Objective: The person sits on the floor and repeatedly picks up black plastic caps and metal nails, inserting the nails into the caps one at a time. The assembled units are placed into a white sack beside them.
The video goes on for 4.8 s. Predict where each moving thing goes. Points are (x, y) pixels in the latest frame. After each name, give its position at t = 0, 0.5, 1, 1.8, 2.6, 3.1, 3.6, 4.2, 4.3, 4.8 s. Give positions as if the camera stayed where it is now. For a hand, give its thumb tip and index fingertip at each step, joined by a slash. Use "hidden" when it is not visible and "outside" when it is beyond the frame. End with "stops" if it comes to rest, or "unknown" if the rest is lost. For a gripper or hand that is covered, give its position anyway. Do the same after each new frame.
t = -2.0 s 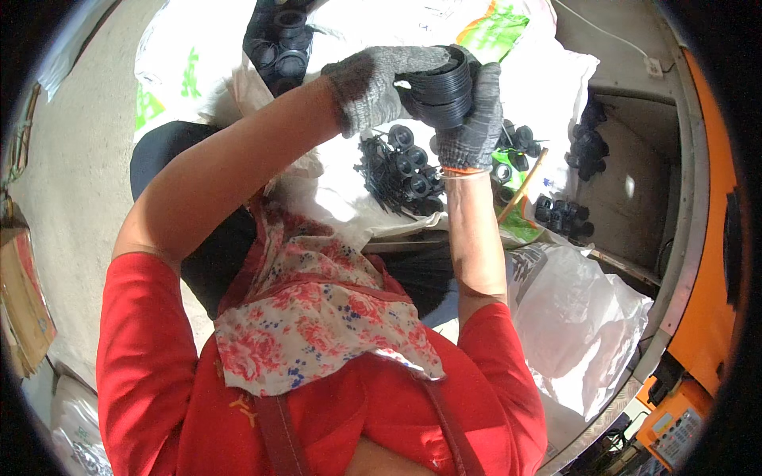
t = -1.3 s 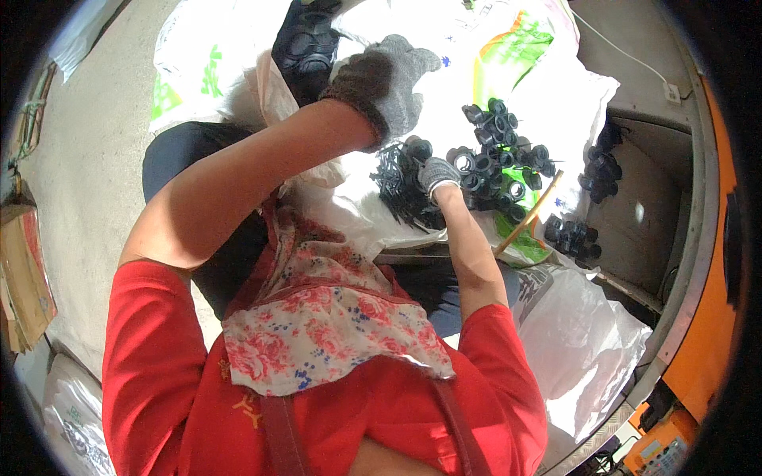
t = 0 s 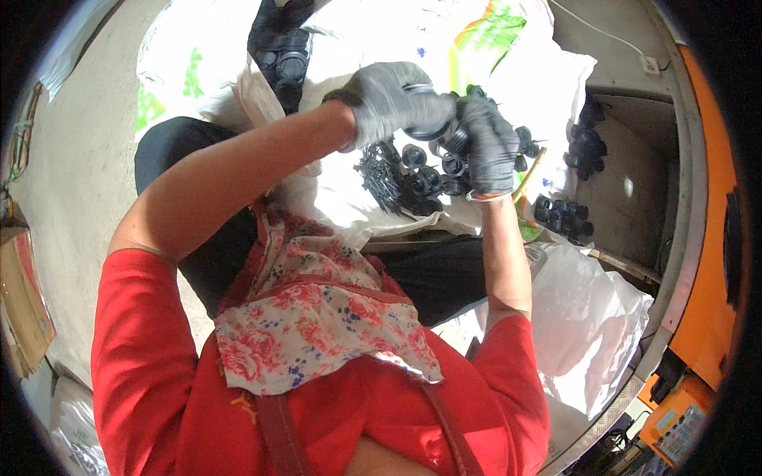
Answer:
black plastic cap: hidden hidden (408, 169) (440, 128) (447, 92) hidden hidden hidden hidden hidden
black plastic cap: hidden hidden hidden hidden hidden hidden (423, 178) (446, 117) (448, 127) (440, 115)
left hand: (440, 116)/(432, 102) (421, 124)/(433, 95) (404, 106)/(397, 63) (455, 98)/(450, 94) (451, 84)/(454, 89) (422, 120)/(431, 100) (420, 133)/(408, 100) (466, 125)/(458, 121) (453, 101)/(453, 114) (434, 116)/(451, 106)
right hand: (467, 106)/(459, 106) (426, 91)/(429, 69) (417, 173)/(420, 178) (435, 140)/(448, 114) (510, 93)/(481, 81) (424, 92)/(423, 84) (429, 165)/(432, 162) (441, 150)/(461, 117) (449, 140)/(456, 114) (449, 141)/(440, 139)

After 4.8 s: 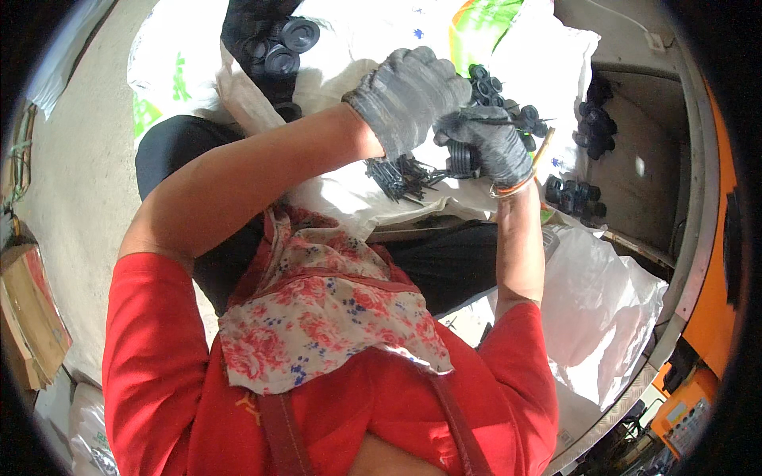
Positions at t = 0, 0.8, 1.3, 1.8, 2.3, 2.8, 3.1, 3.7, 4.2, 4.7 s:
black plastic cap: (442, 101) (425, 81) (431, 73) hidden hidden hidden hidden hidden hidden hidden
black plastic cap: (462, 158) (464, 102) hidden hidden hidden hidden hidden hidden hidden hidden
black plastic cap: hidden hidden hidden (468, 85) (398, 128) (411, 158) (423, 126) (428, 105) (433, 82) hidden
black plastic cap: hidden hidden hidden hidden hidden hidden (449, 138) (455, 140) (452, 106) hidden
left hand: (436, 103)/(454, 91) (433, 58)/(445, 74) (436, 71)/(446, 62) (366, 62)/(370, 27) (396, 85)/(401, 52) (417, 126)/(402, 105) (426, 122)/(423, 104) (427, 110)/(440, 87) (440, 83)/(452, 65) (395, 60)/(378, 34)
right hand: (453, 128)/(444, 126) (509, 81)/(486, 49) (466, 55)/(457, 34) (457, 95)/(480, 83) (400, 142)/(397, 129) (434, 168)/(434, 128) (439, 163)/(467, 118) (452, 121)/(450, 104) (497, 73)/(466, 64) (420, 125)/(431, 112)

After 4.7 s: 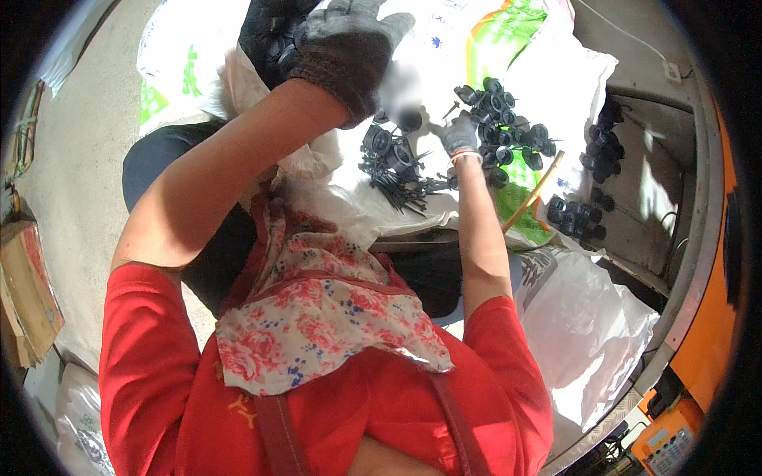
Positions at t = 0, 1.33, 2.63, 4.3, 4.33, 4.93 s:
black plastic cap: (380, 143) (486, 174) hidden hidden hidden hidden
black plastic cap: hidden hidden (389, 145) (436, 126) (432, 125) hidden
black plastic cap: hidden hidden (462, 180) (462, 180) (462, 180) (463, 154)
left hand: (411, 73)/(395, 44) (443, 97)/(435, 67) (419, 76)/(400, 38) (429, 129)/(431, 107) (419, 133)/(427, 109) (399, 80)/(398, 38)
right hand: (429, 134)/(440, 122) (520, 121)/(510, 149) (394, 143)/(393, 130) (423, 105)/(422, 104) (423, 107)/(421, 105) (452, 153)/(466, 152)

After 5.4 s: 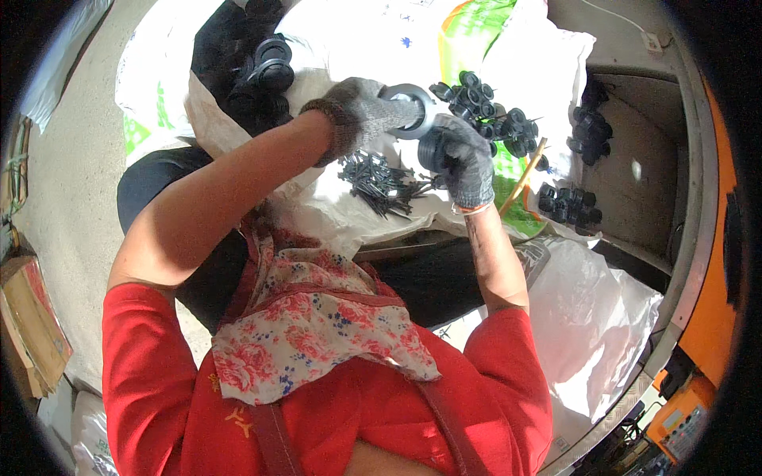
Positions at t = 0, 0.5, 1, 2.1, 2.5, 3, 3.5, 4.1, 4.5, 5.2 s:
black plastic cap: (407, 111) (411, 164) (425, 119) hidden hidden hidden hidden hidden hidden hidden
black plastic cap: (438, 150) (447, 145) (459, 139) hidden hidden hidden hidden hidden hidden hidden
black plastic cap: hidden hidden hidden (432, 121) (396, 117) (396, 163) (403, 110) hidden hidden hidden
black plastic cap: hidden hidden hidden (430, 150) (418, 169) (424, 156) (430, 142) hidden hidden hidden
bunch of black plastic caps: hidden hidden hidden (471, 102) (471, 102) (471, 102) (471, 102) (471, 102) (472, 99) (430, 121)
left hand: (416, 113)/(405, 108) (416, 179)/(424, 158) (419, 104)/(423, 99) (397, 108)/(382, 75) (412, 115)/(405, 118) (387, 171)/(401, 144) (399, 90)/(401, 114) (331, 83)/(339, 44) (350, 95)/(359, 43) (362, 123)/(369, 76)
right hand: (449, 145)/(434, 119) (433, 161)/(432, 132) (507, 108)/(486, 100) (423, 148)/(424, 140) (419, 175)/(416, 143) (413, 175)/(413, 155) (471, 109)/(450, 106) (384, 121)/(405, 98) (475, 110)/(490, 109) (430, 126)/(429, 115)

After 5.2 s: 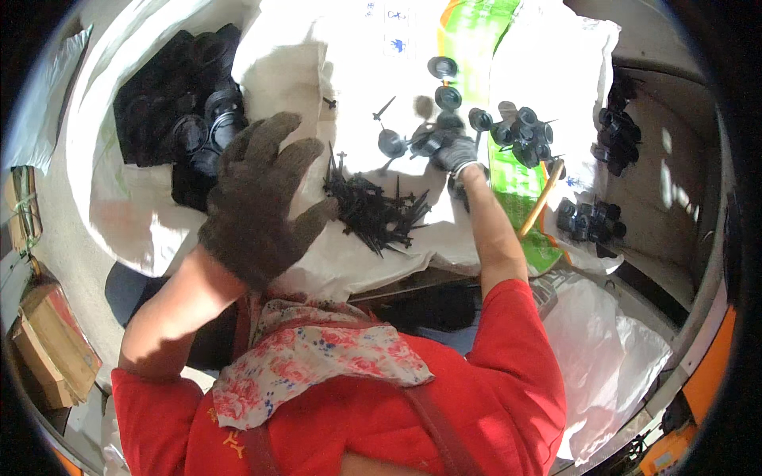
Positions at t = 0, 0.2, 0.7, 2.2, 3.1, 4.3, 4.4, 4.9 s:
bunch of black plastic caps: (429, 138) (358, 170) hidden (330, 262) hidden hidden hidden hidden
black plastic cap: hidden hidden (361, 185) (343, 140) hidden hidden hidden hidden
black plastic cap: hidden hidden (394, 237) (398, 181) hidden hidden hidden hidden
black plastic cap: hidden hidden hidden (316, 238) (380, 178) (414, 256) (408, 279) hidden
left hand: (314, 201)/(311, 145) (324, 197)/(313, 145) (369, 208)/(350, 126) (303, 137)/(346, 133) (332, 174)/(325, 129) (362, 216)/(367, 201) (354, 178)/(349, 159) (374, 183)/(367, 149)
right hand: (432, 139)/(432, 124) (374, 179)/(379, 166) (419, 237)/(421, 228) (469, 153)/(414, 137) (372, 184)/(383, 181) (394, 239)/(396, 230) (454, 231)/(435, 238) (374, 127)/(390, 90)

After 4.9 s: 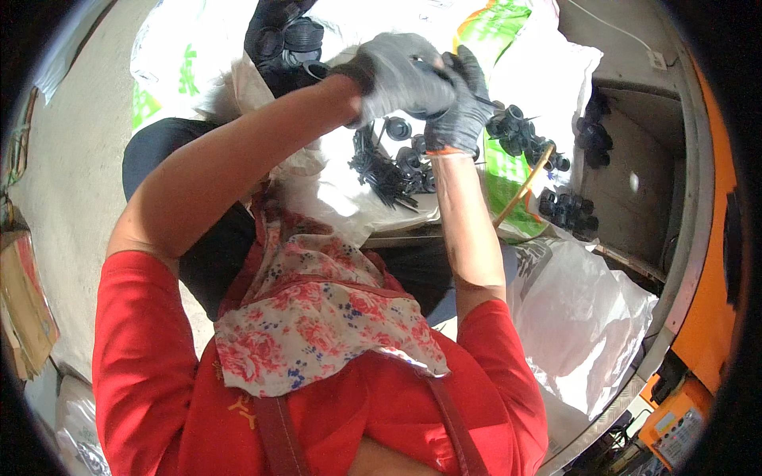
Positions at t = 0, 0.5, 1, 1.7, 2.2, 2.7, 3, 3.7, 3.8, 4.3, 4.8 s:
black plastic cap: (398, 129) (398, 129) (410, 146) (421, 115) (434, 79) hidden hidden hidden hidden hidden hidden
black plastic cap: (421, 144) (431, 135) (440, 126) (443, 158) (438, 110) hidden hidden hidden hidden hidden hidden
black plastic cap: hidden hidden hidden hidden (407, 153) (407, 153) (408, 155) (433, 102) (444, 107) (431, 153) (432, 62)
black plastic cap: hidden hidden hidden hidden (432, 161) (432, 161) (438, 154) (454, 137) (467, 139) (478, 149) (489, 160)
left hand: (445, 96)/(437, 78) (410, 71)/(400, 28) (421, 133)/(410, 120) (419, 141)/(440, 126) (446, 52)/(467, 73) (413, 72)/(418, 42) (405, 49)/(404, 18) (437, 133)/(440, 112) (441, 133)/(455, 97) (452, 146)/(447, 140) (443, 85)/(430, 62)
right hand: (445, 65)/(455, 47) (417, 146)/(417, 145) (458, 159)/(469, 137) (444, 168)/(445, 157) (469, 83)/(459, 70) (436, 73)/(438, 65) (426, 175)/(421, 149) (456, 134)/(506, 98) (442, 147)/(474, 98) (456, 138)/(455, 108) (523, 120)/(509, 126)

